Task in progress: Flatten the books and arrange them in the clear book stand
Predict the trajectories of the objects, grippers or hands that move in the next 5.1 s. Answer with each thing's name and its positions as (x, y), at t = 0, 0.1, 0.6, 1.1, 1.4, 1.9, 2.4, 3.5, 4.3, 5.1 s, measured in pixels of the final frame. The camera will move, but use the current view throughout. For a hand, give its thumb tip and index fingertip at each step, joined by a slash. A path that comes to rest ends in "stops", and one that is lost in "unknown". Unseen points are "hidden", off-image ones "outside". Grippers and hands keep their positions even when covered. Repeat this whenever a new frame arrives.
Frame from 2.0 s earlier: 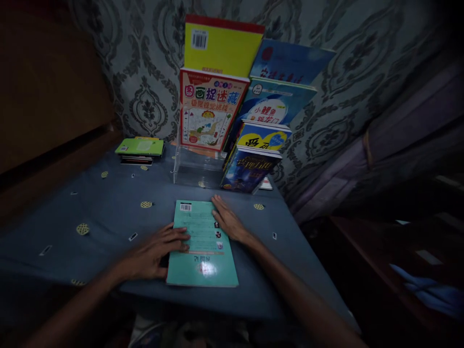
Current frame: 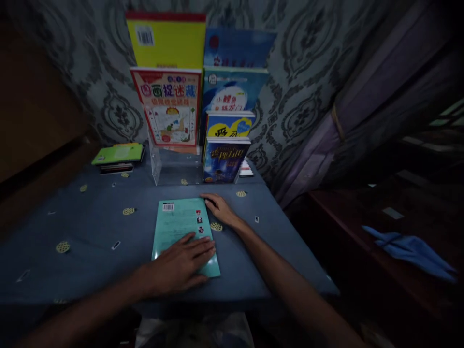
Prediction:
teal Journey to the West book: (184, 235) (184, 236) (185, 219) (185, 209) stops
left hand: (208, 282)/(220, 252) (207, 285)/(220, 252) (203, 253)/(217, 232) (203, 240)/(213, 221) (199, 219)/(207, 210) (171, 195)/(176, 188) (162, 222)/(168, 213) (199, 222)/(205, 220) (207, 229)/(215, 220) (178, 203)/(177, 190)
right hand: (204, 200)/(197, 195) (205, 200)/(197, 195) (205, 199)/(199, 194) (206, 200)/(199, 194) (206, 203)/(200, 196) (204, 206)/(199, 196) (204, 206)/(199, 196) (208, 201)/(201, 192) (211, 196)/(206, 185) (183, 194)/(180, 185)

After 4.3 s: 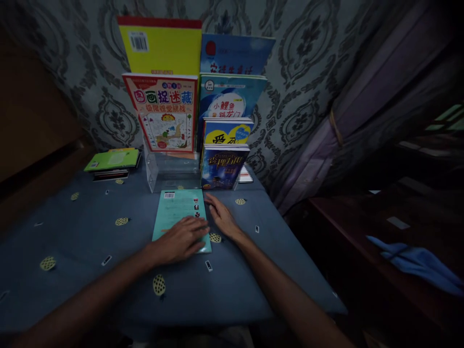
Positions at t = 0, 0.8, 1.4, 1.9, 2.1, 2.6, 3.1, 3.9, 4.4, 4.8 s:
teal Journey to the West book: (181, 219) (182, 220) (182, 221) (179, 231) (178, 235) (180, 235) (180, 236) (193, 207) (186, 190) (171, 169)
left hand: (204, 243)/(213, 232) (174, 213)/(173, 199) (173, 212)/(173, 199) (173, 223)/(173, 208) (172, 233)/(171, 216) (144, 243)/(164, 232) (158, 248)/(176, 247) (158, 201)/(173, 193) unknown
right hand: (209, 206)/(203, 193) (180, 203)/(176, 194) (175, 230)/(178, 212) (172, 245)/(175, 223) (172, 259)/(173, 234) (196, 245)/(197, 224) (198, 245)/(198, 224) (212, 214)/(203, 204) (202, 197)/(200, 187) (191, 173)/(196, 161)

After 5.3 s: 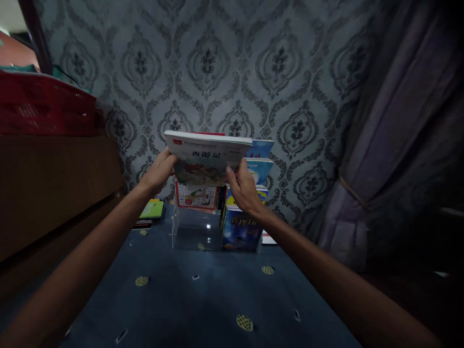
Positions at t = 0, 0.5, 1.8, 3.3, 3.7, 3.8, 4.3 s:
teal Journey to the West book: (205, 160) (205, 169) (198, 179) (198, 184) stops
left hand: (179, 159)/(187, 150) (181, 167)/(189, 160) (181, 171)/(186, 163) (180, 174)/(181, 174) stops
right hand: (227, 166)/(227, 158) (224, 174)/(223, 163) (221, 169)/(220, 151) (221, 163)/(216, 164) (222, 163)/(216, 162) stops

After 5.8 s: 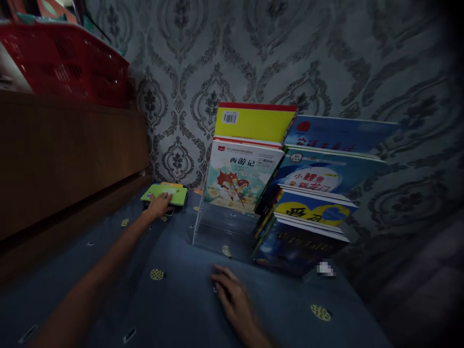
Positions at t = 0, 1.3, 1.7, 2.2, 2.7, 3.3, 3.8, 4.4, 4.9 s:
lime green book with illustrated cover: (165, 194) (151, 257) (190, 327) outside outside outside outside outside outside
left hand: (171, 207)/(173, 196) (139, 272)/(160, 259) (161, 333)/(190, 322) outside (185, 334)/(214, 328) (210, 302)/(215, 282) outside/(265, 345) outside (210, 304)/(220, 284)
right hand: (218, 286)/(209, 278) (215, 290)/(203, 283) (212, 294)/(204, 283) (202, 296)/(194, 277) (233, 299)/(228, 275) (238, 297)/(231, 283) (248, 292)/(236, 271) (243, 297)/(233, 285) (245, 304)/(231, 287)

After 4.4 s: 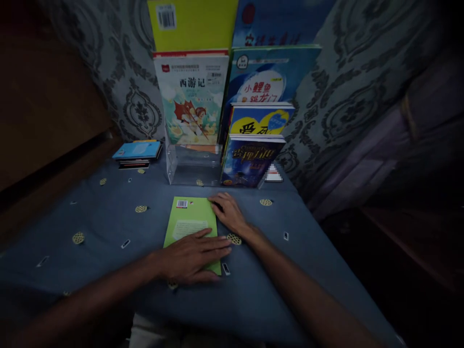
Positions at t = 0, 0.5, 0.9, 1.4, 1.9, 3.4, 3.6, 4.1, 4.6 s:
lime green book with illustrated cover: (193, 233) (193, 235) (200, 219) (198, 218) (199, 218) (196, 215) stops
left hand: (219, 279)/(235, 249) (187, 214)/(194, 201) (194, 201)/(200, 192) (190, 203)/(197, 194) (181, 197)/(188, 190) (182, 197)/(188, 193) (190, 198)/(198, 194) (222, 227)/(230, 215) (217, 273)/(236, 260)
right hand: (212, 204)/(205, 200) (214, 208)/(204, 202) (220, 199)/(209, 194) (215, 203)/(207, 198) (188, 204)/(182, 196) (200, 253)/(187, 241) (209, 242)/(197, 233) (226, 222)/(218, 228) (214, 232)/(206, 221)

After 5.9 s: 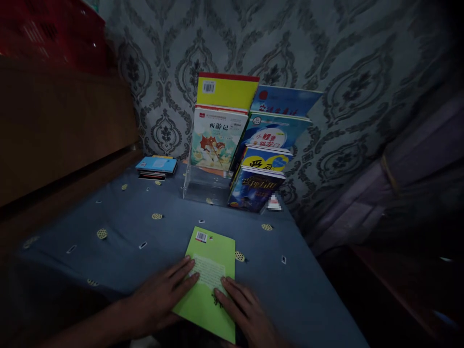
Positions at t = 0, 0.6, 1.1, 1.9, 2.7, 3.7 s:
lime green book with illustrated cover: (209, 277) (223, 243) (212, 220) (207, 228) stops
left hand: (177, 316)/(199, 275) (200, 233)/(208, 222) (202, 217)/(201, 211) (194, 212)/(198, 200) (202, 216)/(204, 207) (204, 222)/(207, 212)
right hand: (225, 337)/(214, 292) (239, 250)/(230, 242) (227, 231)/(231, 242) (207, 214)/(201, 208) (223, 216)/(218, 206) (220, 218)/(218, 208)

